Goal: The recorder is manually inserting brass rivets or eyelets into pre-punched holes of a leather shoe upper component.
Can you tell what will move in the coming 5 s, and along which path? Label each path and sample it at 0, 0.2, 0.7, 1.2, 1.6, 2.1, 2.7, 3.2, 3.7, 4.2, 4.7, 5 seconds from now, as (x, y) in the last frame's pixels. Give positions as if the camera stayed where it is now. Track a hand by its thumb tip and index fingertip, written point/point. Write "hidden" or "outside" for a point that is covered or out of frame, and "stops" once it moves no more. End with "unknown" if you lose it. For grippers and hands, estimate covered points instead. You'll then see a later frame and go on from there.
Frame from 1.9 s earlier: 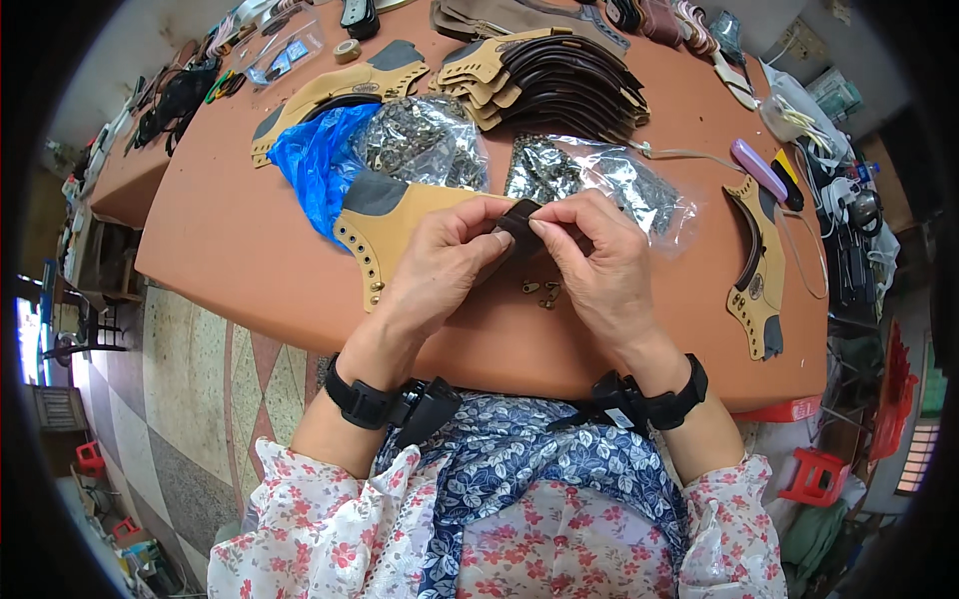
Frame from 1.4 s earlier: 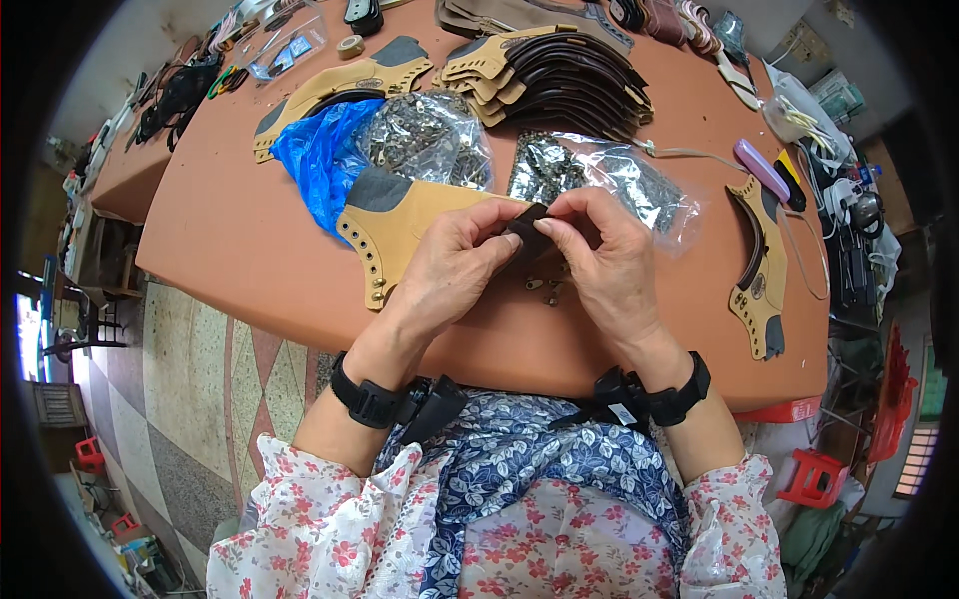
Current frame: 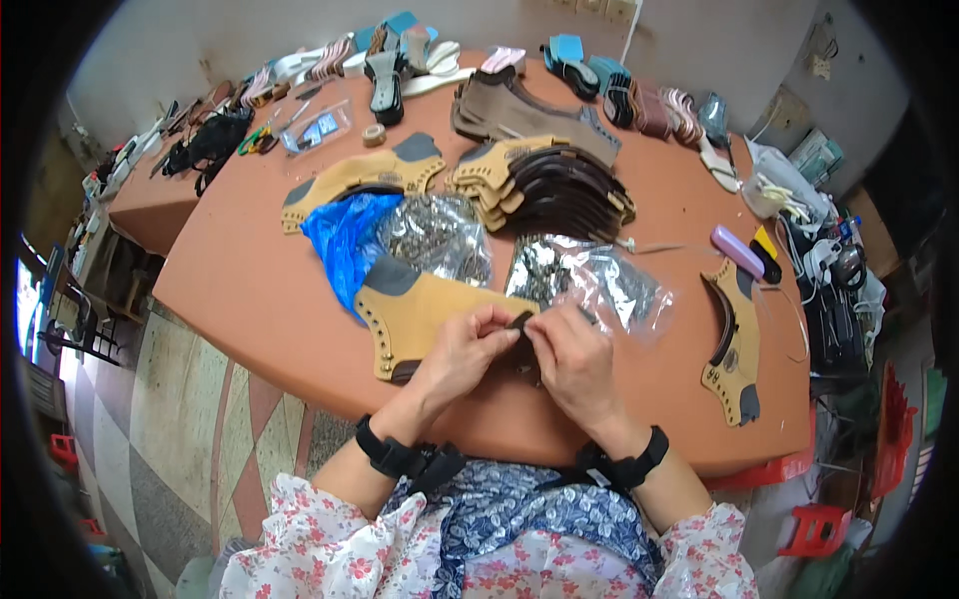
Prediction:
right hand: (536, 329)/(541, 329) (542, 322)/(545, 320) (536, 327)/(537, 320) (538, 327)/(539, 320) (541, 324)/(542, 319) (541, 323)/(543, 319) (540, 325)/(543, 321) (541, 329)/(542, 322) (539, 325)/(545, 323) (538, 328)/(545, 324) (556, 328)/(564, 327) (603, 366)/(603, 361)

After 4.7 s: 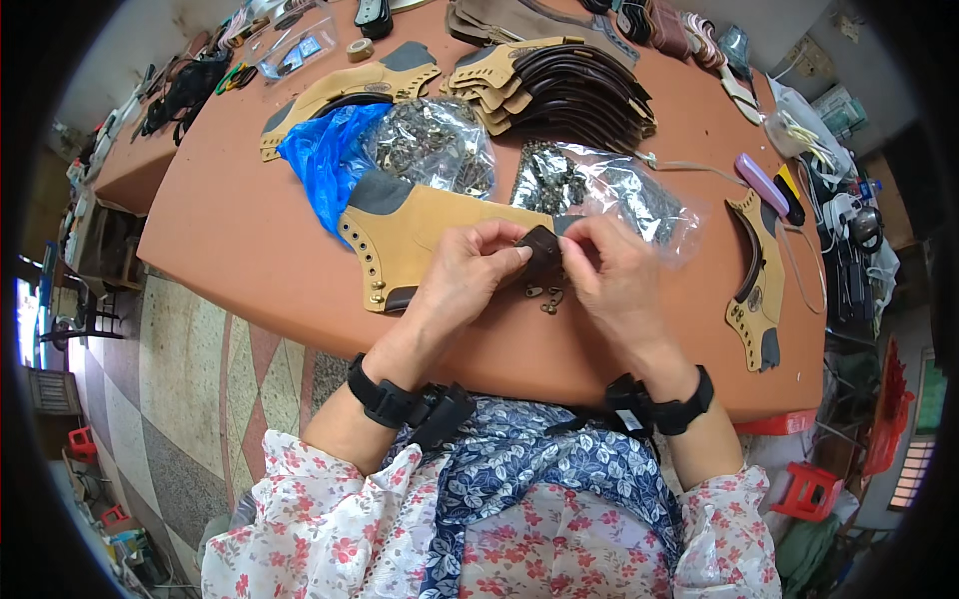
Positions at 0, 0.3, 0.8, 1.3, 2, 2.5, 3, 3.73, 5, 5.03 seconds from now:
small brass rivet post: hidden hidden (603, 293) hidden hidden (610, 293) (612, 289) (559, 251) hidden hidden
right hand: (573, 245)/(581, 244) (621, 292)/(621, 287) (618, 297)/(621, 293) (617, 298)/(613, 286) (617, 291)/(619, 285) (621, 294)/(624, 292) (620, 292)/(623, 287) (574, 255)/(576, 253) (565, 254)/(568, 247) (566, 255)/(568, 248)

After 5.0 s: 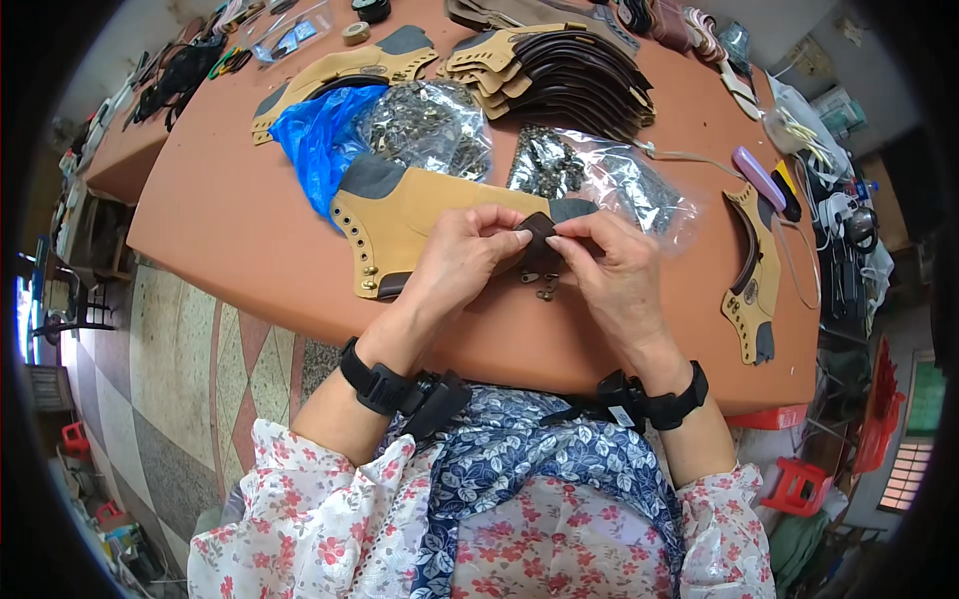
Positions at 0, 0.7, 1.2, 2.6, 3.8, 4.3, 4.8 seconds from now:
small brass rivet post: hidden hidden hidden (579, 253) (536, 240) (540, 240) (545, 239)
right hand: (564, 240)/(566, 233) (548, 242)/(551, 232) (615, 287)/(617, 279) (593, 262)/(592, 254) (555, 242)/(562, 235) (550, 248)/(551, 239) (548, 246)/(557, 241)

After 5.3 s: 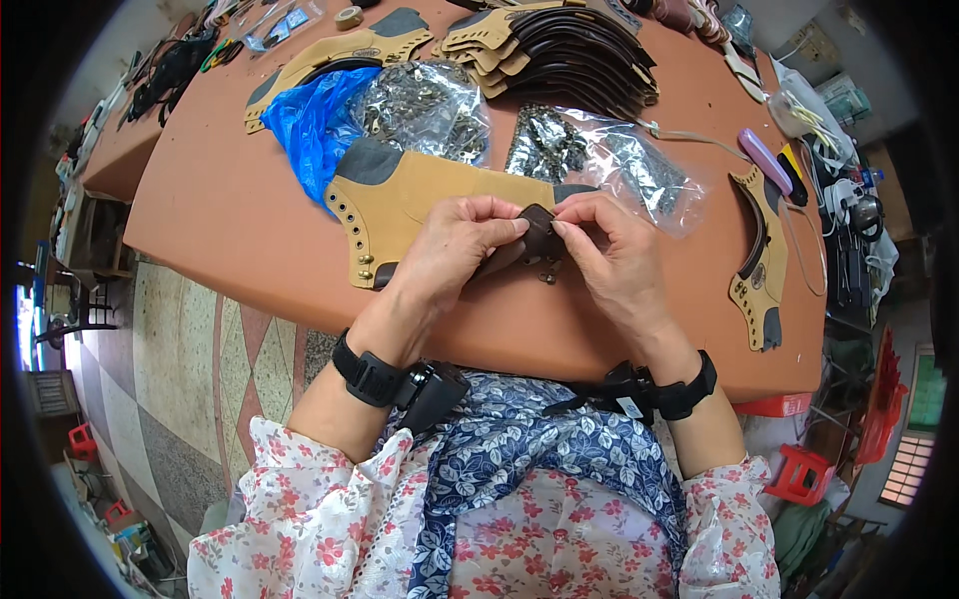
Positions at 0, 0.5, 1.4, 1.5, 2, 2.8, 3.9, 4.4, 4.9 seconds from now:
tan leather shoe upper: (445, 207) (448, 206) (445, 207) (444, 207) (446, 208) (451, 201) (442, 161) stops
left hand: (524, 222)/(526, 220) (527, 224)/(533, 218) (518, 215)/(521, 218) (518, 214)/(521, 218) (520, 216)/(527, 219) (535, 251)/(539, 235) (483, 228)/(493, 219) stops
right hand: (565, 224)/(567, 219) (561, 224)/(565, 221) (566, 218)/(566, 214) (566, 220)/(566, 215) (551, 228)/(556, 222) (563, 246)/(565, 236) (607, 239)/(606, 225) (599, 262)/(601, 259) (572, 248)/(577, 241)

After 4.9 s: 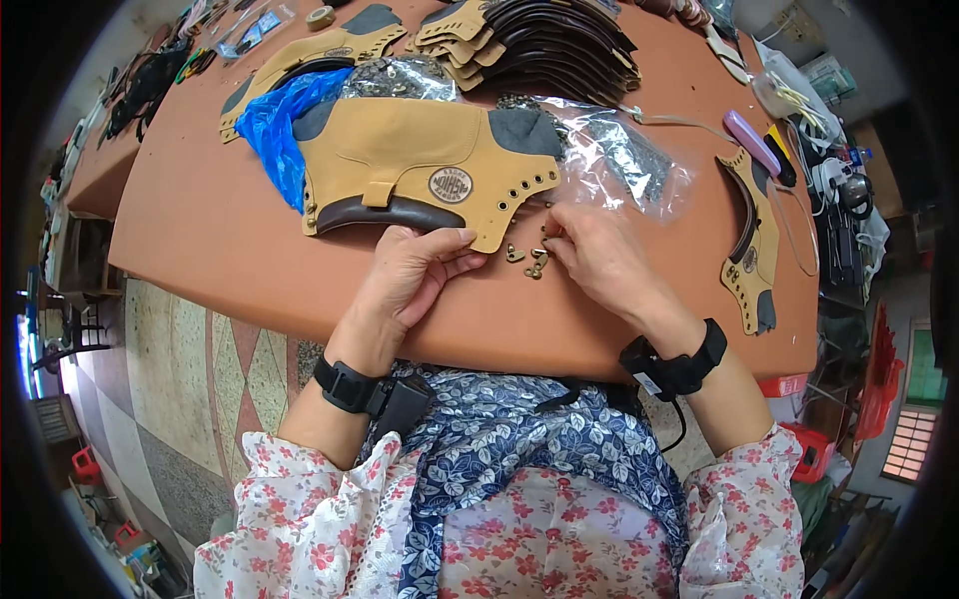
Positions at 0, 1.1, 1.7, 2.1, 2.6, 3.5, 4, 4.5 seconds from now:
tan leather shoe upper: (417, 159) (439, 160) (441, 155) stops
brass lace hook: (545, 232) (551, 238) (514, 250) (505, 250) stops
left hand: (466, 231)/(469, 216) (480, 251)/(480, 241) (496, 259)/(497, 239) (496, 259)/(495, 235) (502, 243)/(498, 225) (500, 240)/(498, 222) stops
right hand: (557, 240)/(561, 233) (565, 244)/(561, 235) (529, 248)/(525, 241) (519, 247)/(516, 238) (524, 251)/(525, 244) (525, 254)/(524, 245) (528, 270)/(520, 254) (530, 272)/(519, 250)

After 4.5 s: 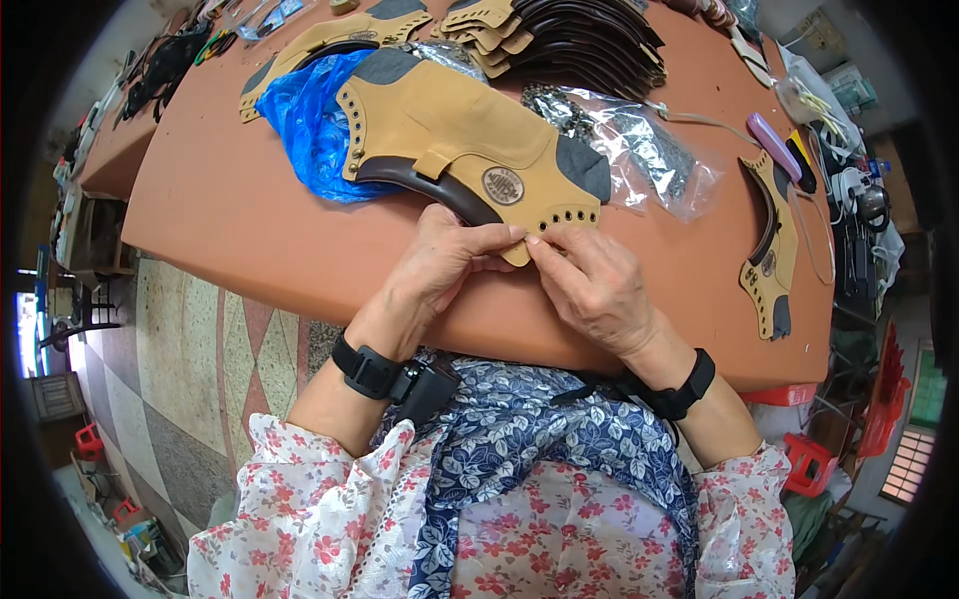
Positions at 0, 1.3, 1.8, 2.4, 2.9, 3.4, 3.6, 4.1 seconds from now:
right hand: (552, 262)/(543, 239) (599, 248)/(602, 243) (559, 289)/(557, 269) (554, 280)/(553, 265) (543, 241)/(547, 235) (545, 244)/(544, 236) (543, 249)/(542, 239) (550, 259)/(541, 237)

